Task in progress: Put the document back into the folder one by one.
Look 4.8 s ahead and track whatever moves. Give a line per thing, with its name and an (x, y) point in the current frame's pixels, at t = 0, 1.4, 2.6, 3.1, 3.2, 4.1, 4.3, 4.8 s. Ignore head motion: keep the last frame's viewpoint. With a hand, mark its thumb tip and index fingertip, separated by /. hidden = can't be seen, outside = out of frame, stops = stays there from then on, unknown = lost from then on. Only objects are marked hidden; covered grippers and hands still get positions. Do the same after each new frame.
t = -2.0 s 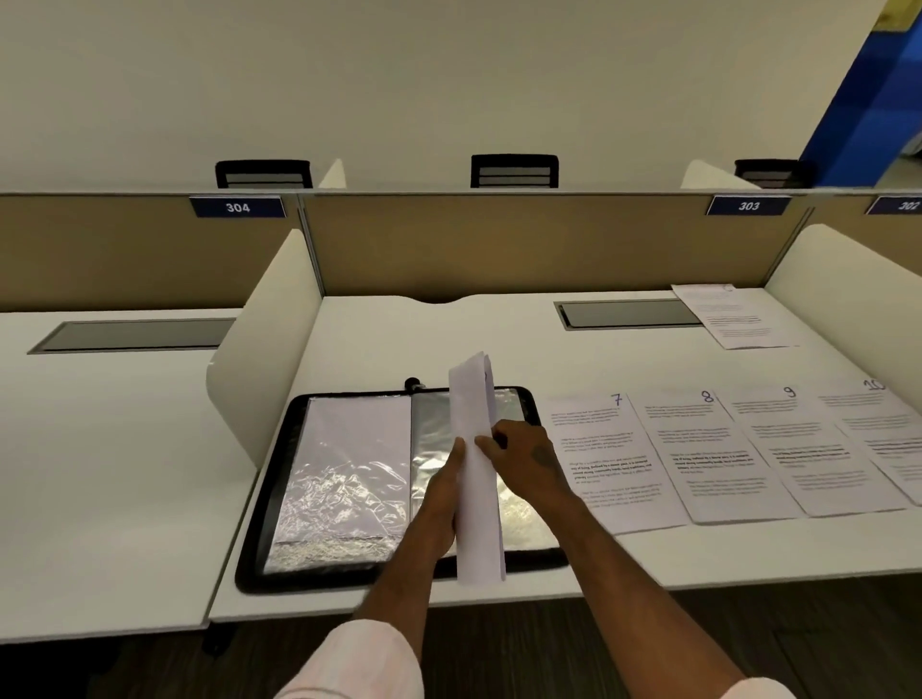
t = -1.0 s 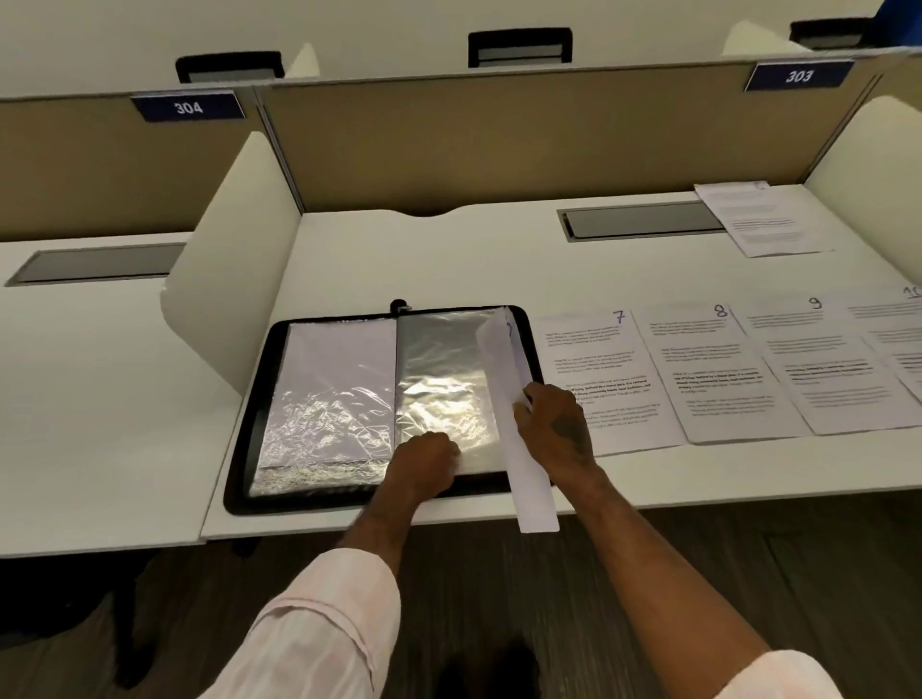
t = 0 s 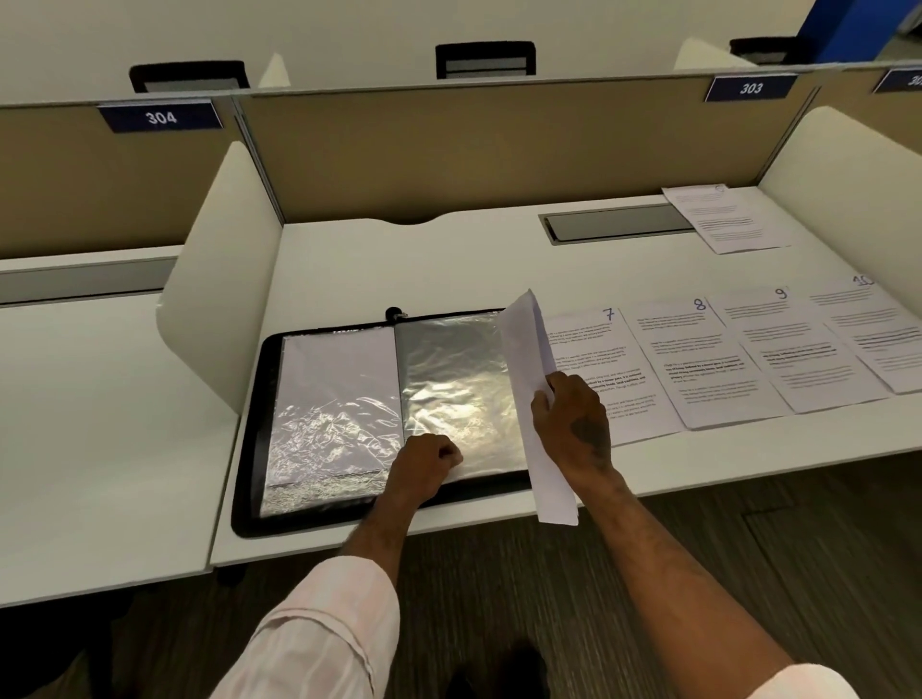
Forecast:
printed sheet numbered 5: (536, 406) (487, 470) (475, 522) (482, 487) (482, 482) (471, 432) (473, 435) (463, 405)
left hand: (461, 458)/(458, 462) (439, 441)/(447, 448) (454, 465)/(447, 468) (469, 470)/(461, 469) (460, 480)/(455, 471) (451, 479)/(445, 480) stops
right hand: (540, 387)/(550, 382) (505, 555)/(491, 508) (482, 471)/(486, 453) (519, 453)/(537, 458) (517, 445)/(539, 448) (516, 475)/(524, 468) (521, 504)/(523, 499) (513, 455)/(528, 429)

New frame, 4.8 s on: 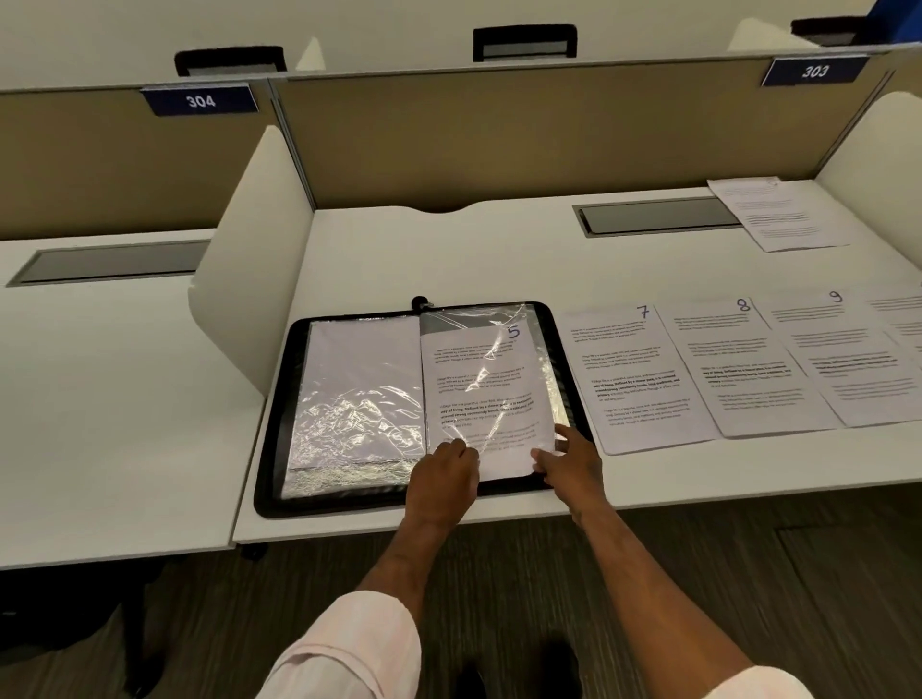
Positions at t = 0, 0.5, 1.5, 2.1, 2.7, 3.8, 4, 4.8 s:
printed sheet numbered 5: (486, 399) (485, 379) (481, 374) (382, 354) (354, 385) stops
clear plastic folder sleeve: (487, 386) (487, 388) (481, 383) (383, 366) (352, 396) stops
left hand: (467, 478)/(465, 477) (490, 469)/(480, 460) (526, 465)/(505, 402) (343, 438)/(310, 382) (340, 490)/(313, 468) (681, 361)/(650, 299) (788, 352)/(729, 290) (899, 223)/(831, 186)
right hand: (536, 453)/(552, 427) (531, 432)/(552, 421) (533, 422)/(546, 380) (403, 434)/(422, 407) (429, 506)/(448, 460) (780, 371)/(759, 335) (842, 361)/(829, 361) outside

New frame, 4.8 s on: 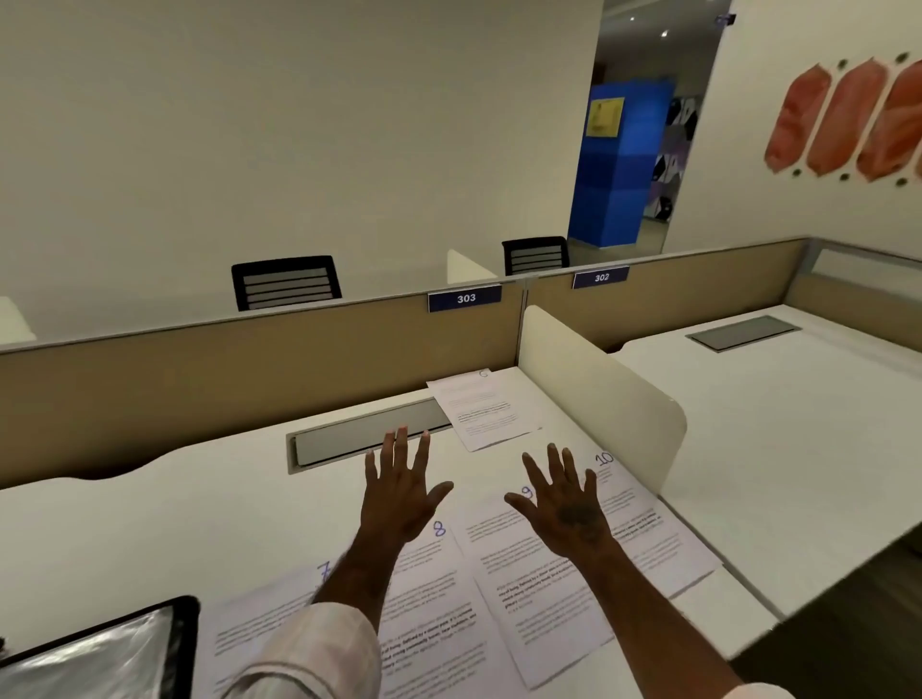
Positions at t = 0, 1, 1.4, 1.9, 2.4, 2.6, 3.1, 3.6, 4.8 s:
printed sheet numbered 6: (481, 408) (481, 408) (481, 408) (480, 408) (484, 413) (487, 412) (497, 421) (469, 480) outside
left hand: (449, 477)/(421, 429) (507, 421)/(465, 408) (489, 414)/(460, 397) (478, 413)/(447, 412) (470, 419)/(452, 417) (465, 414)/(460, 416) (472, 430)/(467, 431) (432, 508)/(423, 504) outside
right hand: (515, 493)/(529, 448) (538, 425)/(539, 423) (522, 413)/(526, 399) (505, 413)/(514, 398) (506, 423)/(516, 410) (504, 415)/(514, 417) (531, 412)/(537, 428) (515, 469)/(533, 488) (394, 666)/(392, 679)

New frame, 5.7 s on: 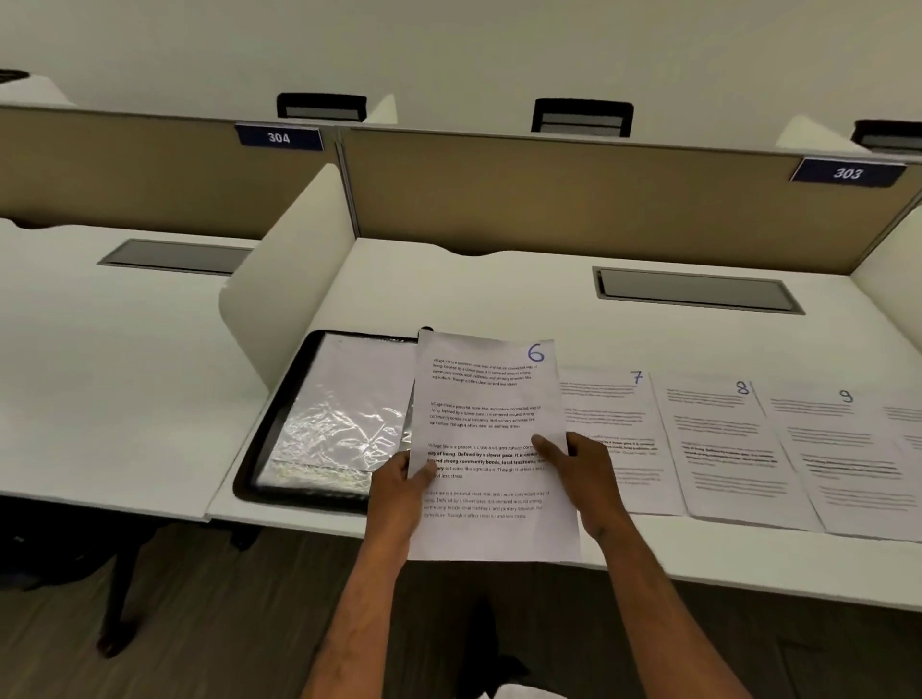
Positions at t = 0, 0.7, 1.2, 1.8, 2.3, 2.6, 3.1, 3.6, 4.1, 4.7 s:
printed sheet numbered 6: (490, 445) (456, 411) (437, 402) (426, 452) (495, 477) (516, 484) (507, 478) (460, 516) (463, 524) (458, 493)
clear plastic folder sleeve: (492, 403) (492, 403) (492, 403) (492, 403) (492, 403) (469, 420) (463, 421) (472, 420) stops
left hand: (434, 463)/(434, 454) (418, 398)/(410, 414) (431, 412)/(429, 414) (425, 422)/(442, 445) (451, 495)/(446, 462) (447, 487)/(448, 484) (457, 473)/(438, 476) (434, 467)/(446, 471) (435, 459)/(425, 476) (429, 480)/(435, 475)
right hand: (535, 438)/(538, 447) (486, 409)/(488, 399) (428, 379)/(426, 403) (435, 427)/(437, 442) (501, 456)/(513, 466) (521, 466)/(535, 474) (511, 460)/(526, 459) (467, 526)/(464, 493) (479, 594)/(480, 568) (446, 527)/(449, 501)

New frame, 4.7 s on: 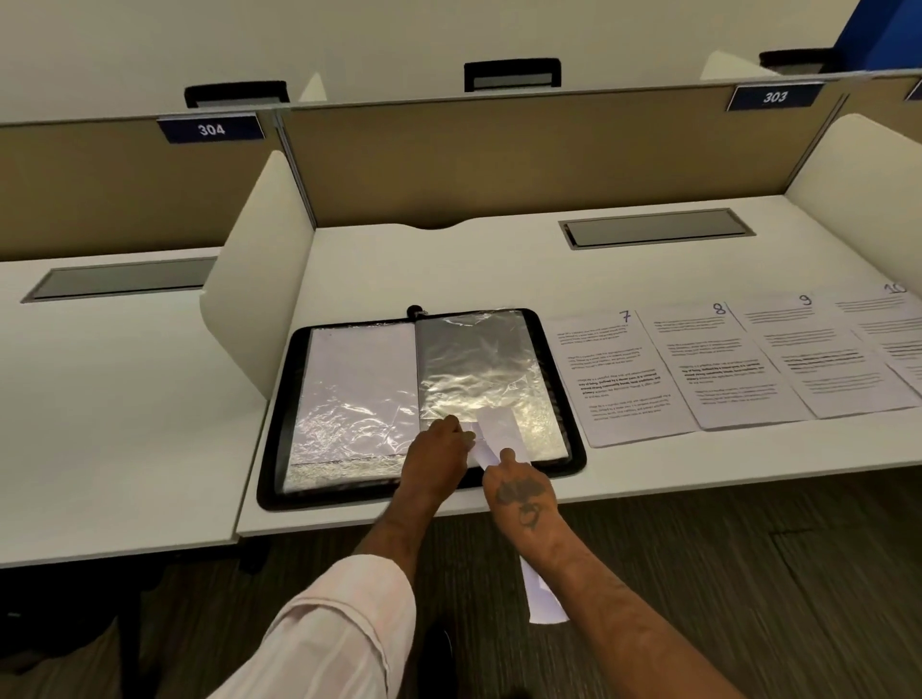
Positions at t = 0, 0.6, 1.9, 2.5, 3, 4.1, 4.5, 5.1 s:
printed sheet numbered 6: (498, 451) (494, 502) (483, 425) (479, 398) (477, 377) (471, 369) (403, 348) (356, 389)
clear plastic folder sleeve: (487, 386) (486, 387) (483, 390) (480, 389) (480, 386) (471, 379) (404, 358) (354, 399)
left hand: (462, 448)/(466, 442) (485, 442)/(477, 446) (458, 464)/(454, 468) (456, 464)/(452, 468) (462, 465)/(463, 445) (493, 464)/(483, 413) (390, 408)/(370, 373) (321, 476)/(298, 452)
right hand: (495, 486)/(491, 462) (535, 464)/(525, 462) (522, 456)/(529, 454) (530, 442)/(529, 438) (524, 417)/(537, 415) (523, 413)/(531, 376) (403, 413)/(401, 375) (368, 485)/(395, 442)

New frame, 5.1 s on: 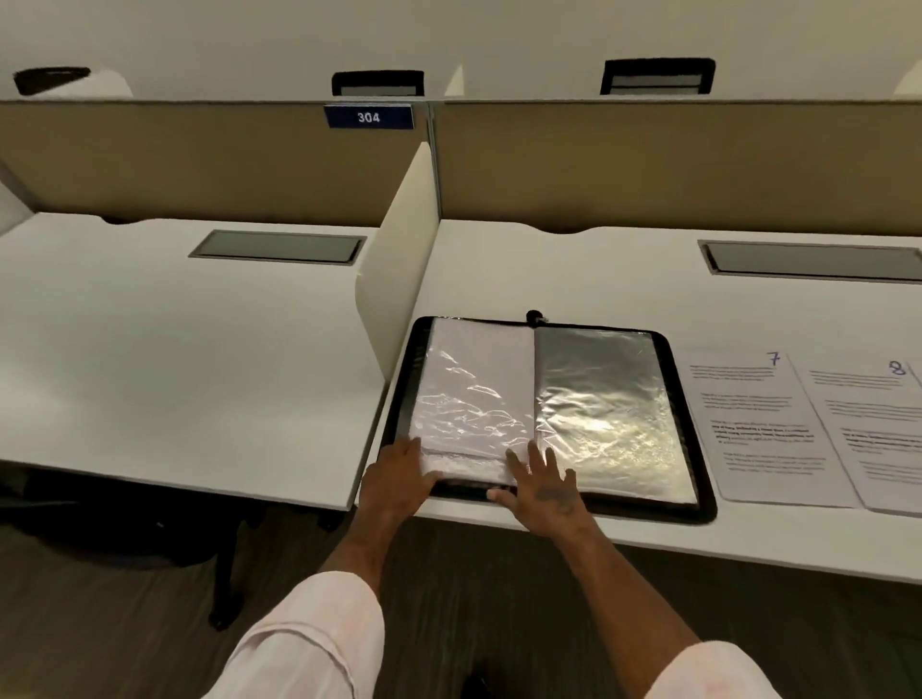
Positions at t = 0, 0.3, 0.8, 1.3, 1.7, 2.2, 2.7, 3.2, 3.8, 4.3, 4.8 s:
printed sheet numbered 7: (765, 425) (765, 425) (765, 425) (765, 425) (765, 425) (765, 425) (765, 425) (771, 417) (780, 411) (752, 412) (729, 453)
left hand: (441, 470)/(419, 440) (443, 464)/(420, 422) (582, 414)/(553, 355) (758, 428)/(701, 365) (793, 425)/(724, 371) (793, 404)/(716, 379) (763, 417)/(702, 388) (759, 430)/(717, 396) (750, 403)/(735, 389) (749, 392)/(710, 383) (680, 439)/(663, 443)
right hand: (487, 490)/(512, 450) (491, 474)/(516, 438) (627, 426)/(653, 392) (804, 444)/(817, 403) (812, 430)/(816, 419) (798, 407)/(805, 407) (776, 435)/(777, 428) (778, 424)/(786, 407) (779, 402)/(817, 376) (762, 400)/(772, 408) (750, 442)/(762, 443)

